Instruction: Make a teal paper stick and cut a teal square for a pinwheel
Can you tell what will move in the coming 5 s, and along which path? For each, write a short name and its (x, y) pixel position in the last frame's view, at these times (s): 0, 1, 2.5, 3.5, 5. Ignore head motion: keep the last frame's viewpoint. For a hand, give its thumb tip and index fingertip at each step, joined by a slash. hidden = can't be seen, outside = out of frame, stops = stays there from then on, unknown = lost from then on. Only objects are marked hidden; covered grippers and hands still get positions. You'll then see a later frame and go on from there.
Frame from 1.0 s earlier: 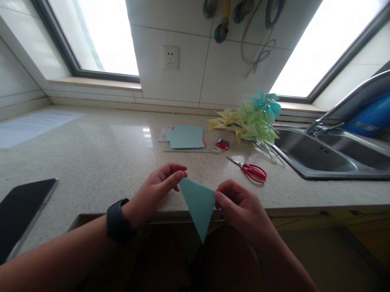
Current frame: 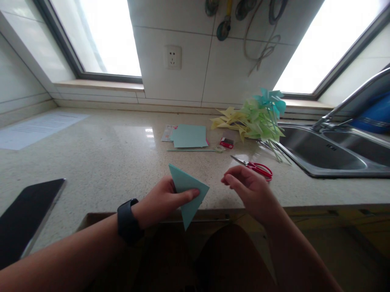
folded teal paper triangle: (188, 193) (187, 190) (185, 183) stops
red-handled scissors: (254, 167) (254, 166) (215, 194) (214, 193) (225, 182)
left hand: (199, 193)/(199, 194) (198, 188)/(196, 190) (192, 182)/(192, 180) (194, 186)/(195, 184) (195, 183)/(196, 182)
right hand: (226, 175)/(225, 178) (253, 169)/(251, 168) (205, 199)/(219, 202) (204, 200)/(220, 202) (212, 186)/(224, 196)

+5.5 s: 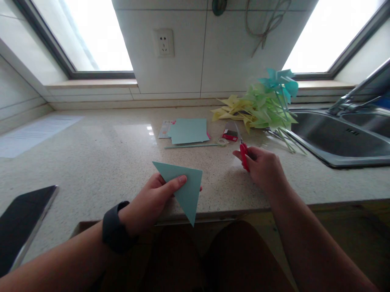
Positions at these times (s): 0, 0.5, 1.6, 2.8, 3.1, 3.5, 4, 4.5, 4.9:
red-handled scissors: (243, 150) (221, 138) (238, 123) (354, 176) (339, 194) (296, 212) (313, 212) (301, 210) (299, 210)
left hand: (185, 178)/(188, 178) (188, 177)/(192, 179) (190, 179)/(196, 182) (188, 181)/(191, 183) stops
right hand: (234, 151)/(239, 160) (216, 138)/(226, 150) (229, 123)/(231, 137) (375, 161)/(338, 182) (346, 189)/(315, 201) (295, 216)/(273, 219) (309, 212)/(292, 214) (277, 210)/(288, 214) (276, 210)/(285, 215)

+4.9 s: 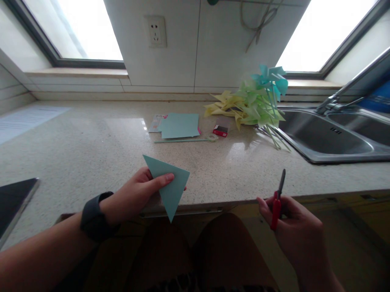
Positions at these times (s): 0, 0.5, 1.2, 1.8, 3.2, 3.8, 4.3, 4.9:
folded teal paper triangle: (168, 182) (169, 183) (170, 166) (171, 168) (169, 164) (180, 177) (177, 182) (176, 166)
red-handled scissors: (277, 201) (257, 181) (222, 147) (250, 135) (197, 160) (199, 154) (197, 159) (199, 157)
left hand: (173, 176)/(178, 177) (173, 176)/(178, 178) (172, 171)/(174, 151) (174, 173)/(175, 151) (178, 176)/(176, 156) (175, 184)/(180, 175) (173, 171)/(179, 176) (168, 168)/(172, 167)

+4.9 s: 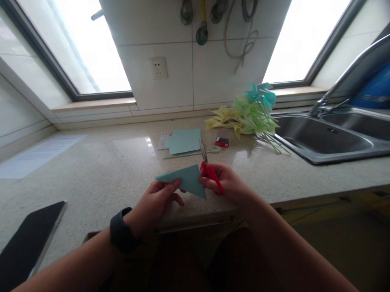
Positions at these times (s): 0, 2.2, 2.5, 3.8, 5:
folded teal paper triangle: (187, 179) outside outside outside outside
red-handled scissors: (207, 169) hidden hidden outside outside
left hand: (181, 181)/(184, 181) (194, 287)/(199, 286) (194, 284)/(199, 280) outside outside

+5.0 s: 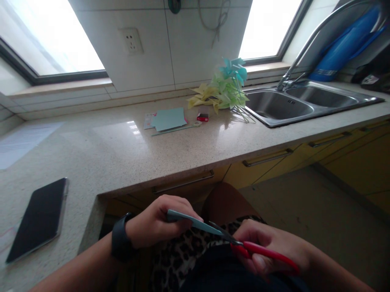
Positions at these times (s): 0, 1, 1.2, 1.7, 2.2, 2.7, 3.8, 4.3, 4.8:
folded teal paper triangle: (194, 222) (195, 222) (196, 225) (196, 223) (196, 226) (199, 231) (203, 235) (204, 236) (207, 241)
left hand: (194, 225)/(203, 227) (194, 225)/(204, 227) (196, 228)/(206, 229) (195, 225)/(206, 228) (195, 222)/(203, 231) (196, 229)/(207, 235) (199, 237)/(205, 247) (199, 239)/(209, 243) (201, 244)/(213, 243)
right hand: (255, 265)/(255, 271) (255, 259)/(258, 273) (259, 258)/(259, 278) (255, 253)/(263, 281) (254, 254)/(262, 277) (252, 254)/(261, 280) (248, 254)/(257, 281) (249, 263)/(260, 283) (245, 266)/(256, 281)

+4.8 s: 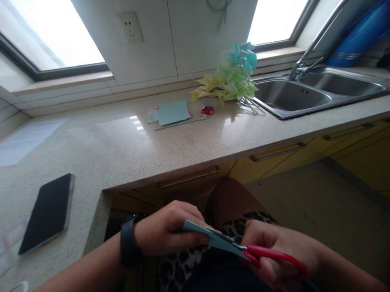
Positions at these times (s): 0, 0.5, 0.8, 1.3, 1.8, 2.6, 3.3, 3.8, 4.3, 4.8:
folded teal paper triangle: (214, 240) (215, 242) (215, 241) (216, 242) (217, 242) (208, 238) (207, 209) (201, 202) (199, 210) (208, 215)
red-handled scissors: (249, 251) (247, 252) (246, 251) (246, 252) (245, 252) (247, 251) (248, 221) (230, 190) (235, 188) (235, 186)
left hand: (208, 243)/(222, 243) (210, 246)/(224, 245) (209, 245)/(226, 242) (209, 245)/(224, 245) (210, 246)/(227, 240) (201, 214)/(223, 216) (198, 232)/(212, 189) (201, 235)/(207, 184) (197, 201)/(198, 188) (203, 207)/(198, 196)
right hand: (257, 269)/(268, 283) (256, 271)/(267, 283) (254, 273)/(267, 282) (253, 273)/(267, 284) (255, 276)/(266, 282) (265, 283)/(264, 274) (256, 244)/(251, 242) (214, 207)/(214, 198) (219, 199)/(217, 192) (221, 198)/(220, 193)

